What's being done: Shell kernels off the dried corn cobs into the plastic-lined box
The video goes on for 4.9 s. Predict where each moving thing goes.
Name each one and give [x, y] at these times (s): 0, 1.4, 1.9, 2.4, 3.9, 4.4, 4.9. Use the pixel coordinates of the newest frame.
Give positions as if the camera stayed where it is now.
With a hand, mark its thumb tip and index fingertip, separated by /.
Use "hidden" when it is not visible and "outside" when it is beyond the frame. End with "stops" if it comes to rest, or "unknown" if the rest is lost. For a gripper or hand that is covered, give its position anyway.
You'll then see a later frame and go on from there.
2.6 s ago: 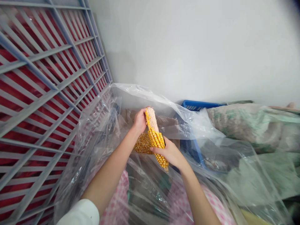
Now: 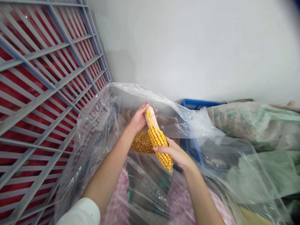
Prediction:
partly shelled yellow corn cob: [158, 137] [158, 139] [158, 140] [159, 140] [167, 138] [160, 139] [155, 138]
left hand: [148, 105]/[150, 103] [153, 110]/[150, 105] [145, 102]/[151, 108] [155, 110]/[152, 108] [151, 117]/[145, 127] [145, 112]/[149, 122] [135, 115]/[136, 116]
right hand: [154, 148]/[152, 139] [154, 148]/[151, 140] [155, 149]/[151, 141] [155, 147]/[152, 140] [163, 144]/[166, 141] [155, 145]/[157, 140] [151, 146]/[154, 141]

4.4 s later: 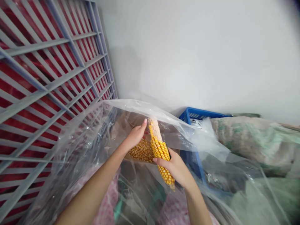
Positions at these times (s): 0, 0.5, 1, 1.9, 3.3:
left hand: [147, 121]/[150, 130] [135, 122]/[137, 122] [148, 125]/[146, 133] [150, 124]/[150, 134] [149, 123]/[152, 134]

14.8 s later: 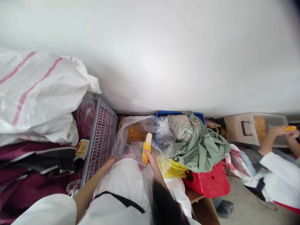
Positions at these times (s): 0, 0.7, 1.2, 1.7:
partly shelled yellow corn cob: [147, 149] [136, 142] [132, 141] [130, 139]
clear plastic liner sheet: [140, 142] [149, 141] [143, 137] [143, 135]
left hand: [118, 157]/[118, 161] [137, 133]/[141, 140] [135, 134]/[137, 140] [133, 133]/[135, 139]
right hand: [146, 152]/[145, 151] [140, 146]/[137, 146] [140, 145]/[136, 147] [136, 145]/[133, 146]

